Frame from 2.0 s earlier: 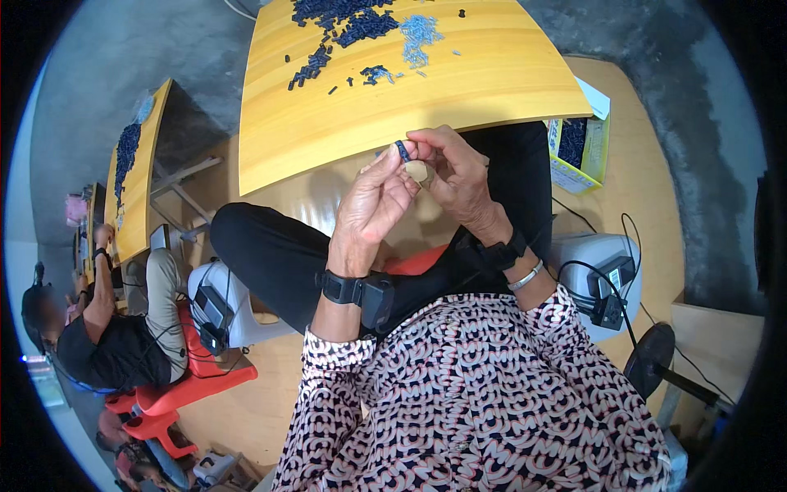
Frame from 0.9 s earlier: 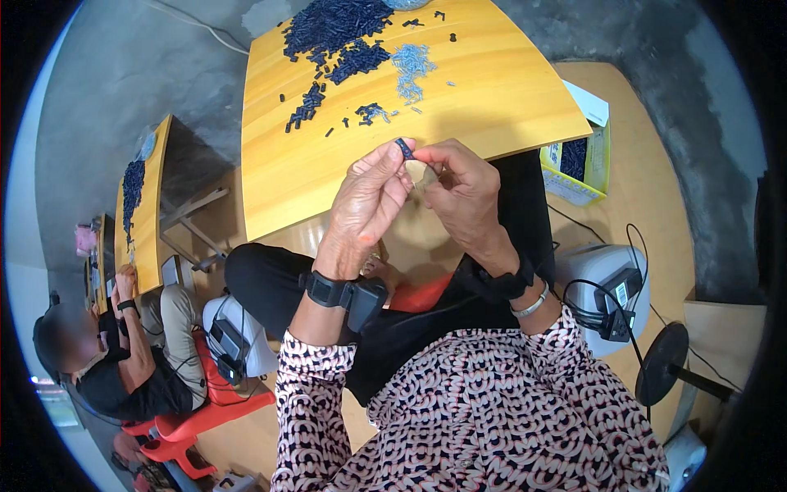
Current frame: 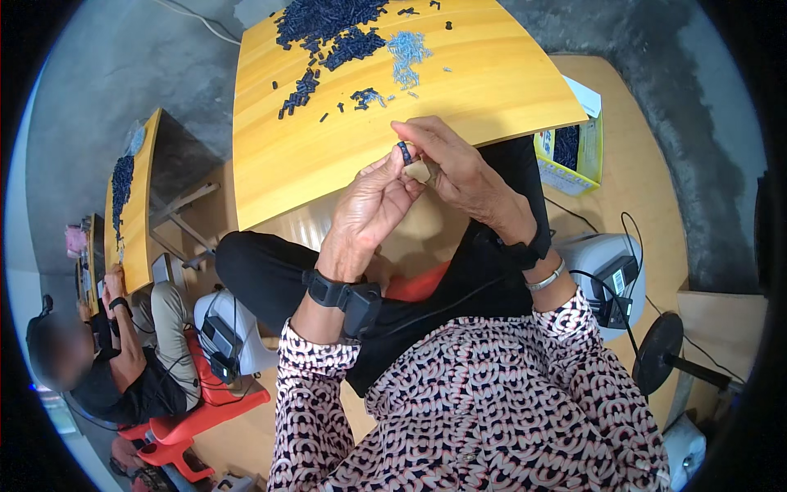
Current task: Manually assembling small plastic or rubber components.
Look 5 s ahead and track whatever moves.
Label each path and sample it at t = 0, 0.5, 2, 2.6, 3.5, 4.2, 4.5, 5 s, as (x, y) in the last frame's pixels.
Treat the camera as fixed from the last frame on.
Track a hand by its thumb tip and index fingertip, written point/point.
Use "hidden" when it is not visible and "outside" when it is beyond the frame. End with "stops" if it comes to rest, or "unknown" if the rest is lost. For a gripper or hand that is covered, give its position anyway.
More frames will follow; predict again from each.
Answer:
small dark blue plastic part: (405, 153) (418, 153) (441, 160) (443, 159) (446, 156) (462, 155) (471, 149) (612, 104)
left hand: (394, 152)/(405, 145) (403, 158)/(413, 148) (449, 181)/(444, 140) (448, 180)/(445, 142) (449, 174)/(445, 137) (451, 185)/(454, 144) (441, 175)/(449, 147) (410, 164)/(419, 139)
right hand: (420, 161)/(403, 128) (435, 165)/(418, 141) (455, 166)/(439, 147) (457, 166)/(441, 147) (453, 166)/(445, 143) (469, 171)/(465, 145) (474, 166)/(473, 135) (604, 112)/(613, 96)

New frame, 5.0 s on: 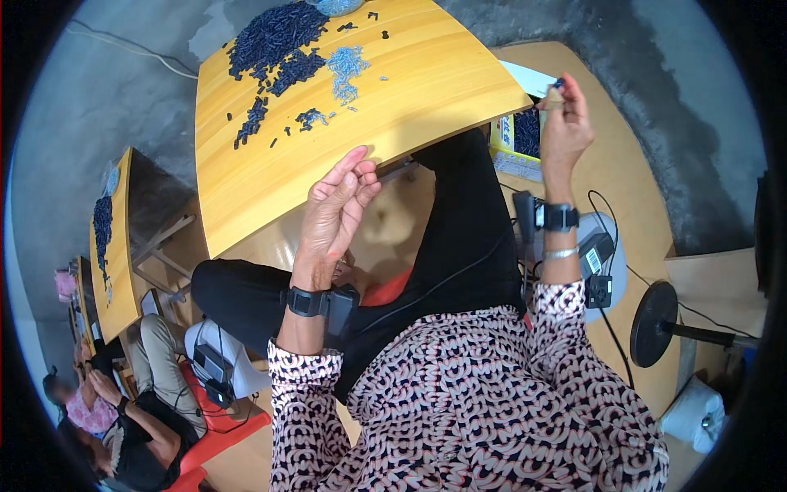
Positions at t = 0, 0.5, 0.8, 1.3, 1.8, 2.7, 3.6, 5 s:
small dark blue plastic part: hidden hidden hidden hidden hidden (292, 133) (314, 154) (311, 157)
left hand: (353, 176)/(362, 150) (348, 174)/(359, 149) (334, 163)/(343, 150) (307, 165)/(313, 154) (287, 168)/(294, 156) (282, 165)/(285, 153) (309, 162)/(315, 145) (302, 162)/(314, 151)
right hand: (550, 93)/(558, 76) (566, 99)/(576, 85) (406, 69)/(400, 59) (291, 95)/(285, 92) (276, 119)/(269, 119) (301, 133)/(298, 129) (327, 150)/(320, 137) (385, 66)/(373, 68)

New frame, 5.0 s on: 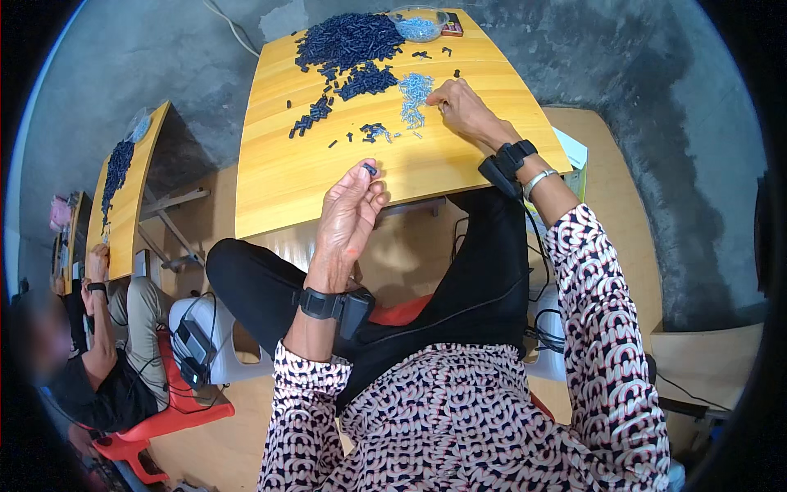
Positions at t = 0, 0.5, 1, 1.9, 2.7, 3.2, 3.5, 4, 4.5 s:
small dark blue plastic part: (370, 169) (370, 169) (370, 170) (365, 166) (381, 173) (383, 176) (386, 179) (391, 179) (376, 173)
left hand: (361, 171)/(373, 164) (360, 172)/(372, 164) (363, 171)/(376, 166) (358, 167)/(369, 163) (374, 174)/(385, 167) (376, 179)/(387, 171) (377, 180)/(388, 174) (383, 180)/(392, 173) (369, 174)/(380, 167)
right hand: (447, 102)/(435, 100) (447, 104)/(438, 104) (445, 112)/(439, 109) (395, 167)/(396, 160) (406, 177)/(400, 164) (403, 179)/(399, 167) (400, 181)/(397, 175) (404, 183)/(397, 177) (388, 172)/(388, 173)

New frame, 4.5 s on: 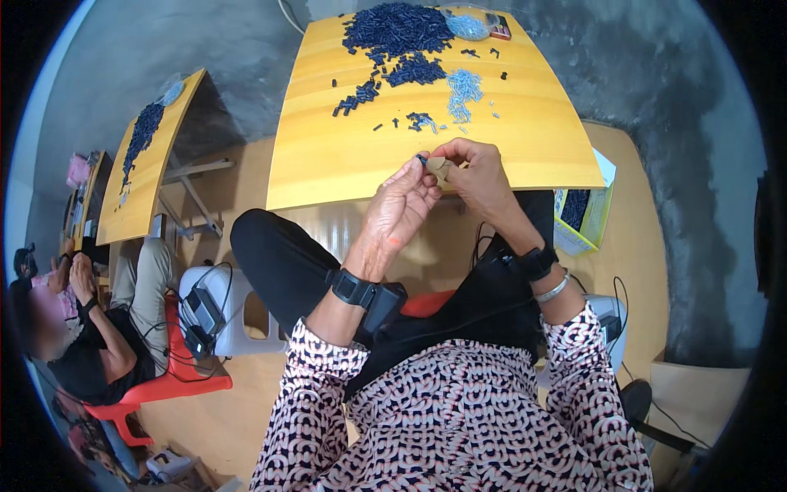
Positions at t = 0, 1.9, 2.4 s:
small dark blue plastic part: (422, 160) (399, 148) (401, 147)
left hand: (415, 160)/(425, 155) (391, 149)/(403, 144) (394, 148)/(405, 144)
right hand: (434, 161)/(433, 161) (446, 92)/(437, 87) (435, 102)/(437, 100)

